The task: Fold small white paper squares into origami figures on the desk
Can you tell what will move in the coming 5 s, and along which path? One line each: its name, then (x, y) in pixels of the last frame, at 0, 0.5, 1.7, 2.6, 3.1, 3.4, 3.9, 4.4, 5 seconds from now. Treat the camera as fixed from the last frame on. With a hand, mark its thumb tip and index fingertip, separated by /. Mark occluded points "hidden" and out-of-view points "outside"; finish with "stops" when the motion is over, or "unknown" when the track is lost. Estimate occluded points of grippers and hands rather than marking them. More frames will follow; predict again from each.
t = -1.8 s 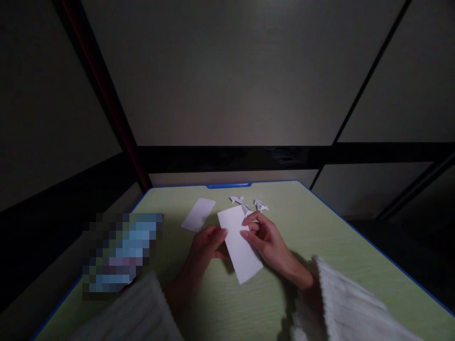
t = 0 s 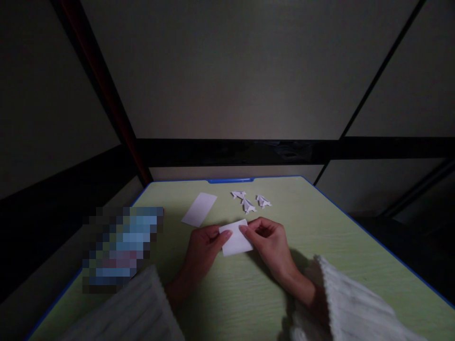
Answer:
white paper sheet: (235, 238) (235, 237) (235, 236) (240, 238) (234, 232) (228, 225) (241, 277) (253, 279) (233, 261)
left hand: (232, 233)/(229, 245) (232, 232)/(234, 240) (234, 237)/(234, 252) (236, 241)/(236, 259) (232, 235)/(234, 251) (229, 231)/(233, 239) (237, 248)/(231, 260) (235, 253)/(231, 268) (232, 237)/(225, 250)
right hand: (241, 227)/(246, 235) (241, 227)/(246, 235) (236, 238)/(246, 219) (248, 219)/(249, 231) (243, 222)/(245, 230) (240, 224)/(241, 230) (238, 248)/(251, 258) (248, 247)/(254, 255) (237, 243)/(245, 255)

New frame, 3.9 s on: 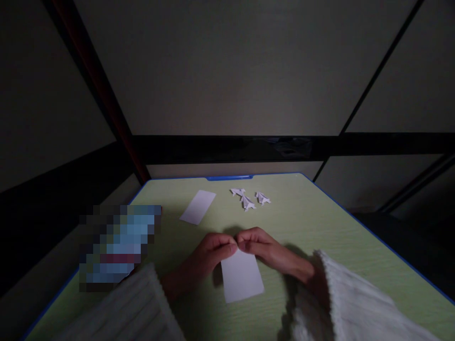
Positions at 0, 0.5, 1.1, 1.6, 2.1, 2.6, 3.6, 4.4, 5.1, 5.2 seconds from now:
white paper sheet: (241, 274) (254, 276) (232, 259) (227, 250) (217, 234) (219, 235) (231, 231) stops
left hand: (237, 245)/(231, 257) (234, 250)/(231, 266) (232, 234)/(225, 247) (223, 226)/(216, 239) (209, 217)/(207, 231) (215, 219)/(213, 229) (235, 233)/(235, 227) (233, 229)/(233, 224) stops
right hand: (238, 245)/(251, 254) (248, 244)/(254, 252) (236, 239)/(245, 252) (240, 235)/(245, 247) (237, 238)/(233, 237) (234, 242)/(232, 243) (240, 222)/(243, 227) (237, 227)/(241, 231) stops

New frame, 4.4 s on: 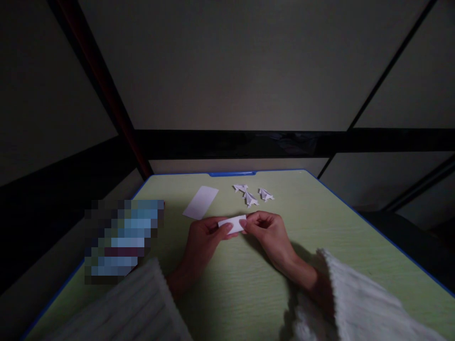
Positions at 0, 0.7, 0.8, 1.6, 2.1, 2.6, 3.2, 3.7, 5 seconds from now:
white paper sheet: (232, 225) (233, 226) (232, 226) (236, 231) (239, 234) (238, 236) (235, 234) (232, 241) (259, 215)
left hand: (236, 225)/(236, 220) (236, 225)/(236, 221) (236, 225)/(235, 221) (239, 232)/(237, 238) (240, 237)/(234, 249) (242, 241)/(239, 253) (243, 240)/(245, 253) (236, 233)/(235, 245) (224, 225)/(227, 235)
right hand: (240, 223)/(244, 228) (241, 224)/(245, 230) (241, 224)/(245, 230) (240, 226)/(255, 216) (237, 232)/(245, 208) (240, 221)/(239, 213) (237, 225)/(239, 241) (235, 233)/(234, 255) (262, 204)/(263, 218)

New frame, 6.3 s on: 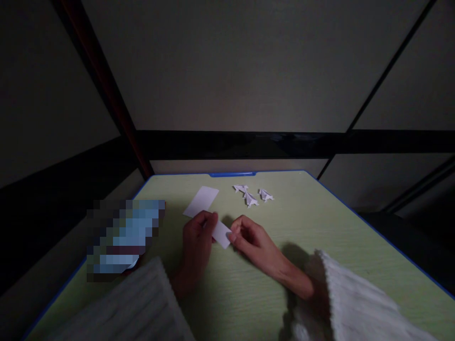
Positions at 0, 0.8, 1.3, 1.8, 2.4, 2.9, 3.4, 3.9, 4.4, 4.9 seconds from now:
white paper sheet: (221, 233) (246, 235) (243, 229) (232, 224) (229, 226) (230, 242) (239, 239) (239, 241) (234, 224) (233, 224)
left hand: (215, 214)/(213, 228) (237, 233)/(237, 249) (237, 226)/(238, 236) (225, 215)/(223, 229) (228, 218)/(226, 225) (236, 228)/(227, 232) (244, 237)/(233, 241) (243, 236)/(234, 240) (232, 225)/(234, 224) (230, 221)/(230, 223)
right hand: (231, 233)/(235, 240) (249, 216)/(255, 231) (249, 213)/(252, 228) (244, 221)/(241, 213) (240, 236)/(234, 231) (230, 249)/(245, 253) (232, 255)/(246, 250) (237, 247)/(244, 251) (240, 224)/(244, 234) (237, 225)/(244, 231)

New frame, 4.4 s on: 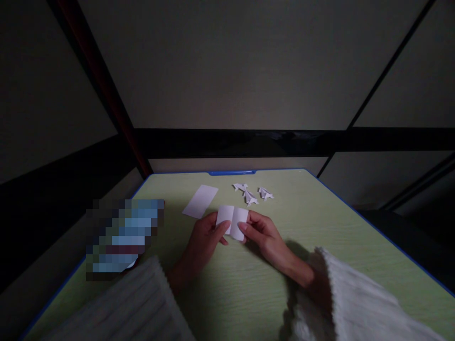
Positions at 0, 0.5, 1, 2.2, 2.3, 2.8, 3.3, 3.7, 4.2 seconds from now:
left hand: (231, 224)/(233, 223) (229, 220)/(229, 221) (223, 215)/(216, 230) (228, 223)/(226, 221) (230, 224)/(227, 223) (234, 230)/(237, 224) (227, 233)/(244, 220) (224, 232)/(238, 217) (227, 231)/(232, 237)
right hand: (239, 223)/(243, 233) (236, 224)/(243, 230) (233, 229)/(240, 233) (237, 222)/(246, 236) (237, 221)/(245, 237) (241, 218)/(248, 236) (244, 218)/(251, 220) (240, 220)/(244, 233) (242, 216)/(243, 228)

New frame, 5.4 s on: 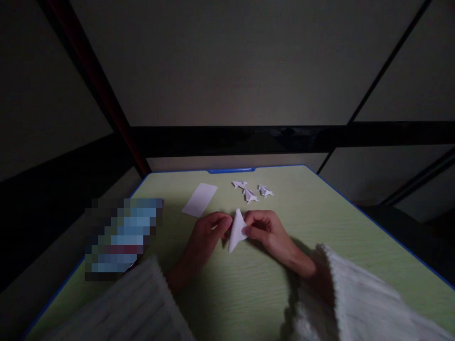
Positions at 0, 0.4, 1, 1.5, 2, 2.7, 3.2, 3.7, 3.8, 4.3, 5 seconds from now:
white paper sheet: (238, 229) (238, 236) (236, 224) (234, 223) (236, 224) (237, 221) (239, 221) (235, 229) (232, 227) (230, 222) (235, 224)
left hand: (232, 220)/(234, 221) (236, 225)/(242, 223) (232, 218)/(228, 214) (229, 219)/(224, 215) (229, 218)/(223, 215) (226, 216)/(225, 215) (229, 218)/(227, 220) (240, 231)/(238, 247) (237, 229)/(236, 244) (235, 225)/(233, 237) (240, 233)/(242, 243)
right hand: (242, 231)/(248, 237) (241, 234)/(247, 239) (240, 223)/(244, 223) (236, 224)/(241, 223) (238, 221)/(241, 222) (240, 217)/(245, 223) (241, 216)/(249, 222) (235, 225)/(247, 213) (235, 227)/(242, 216) (237, 222)/(245, 214) (239, 233)/(241, 216)

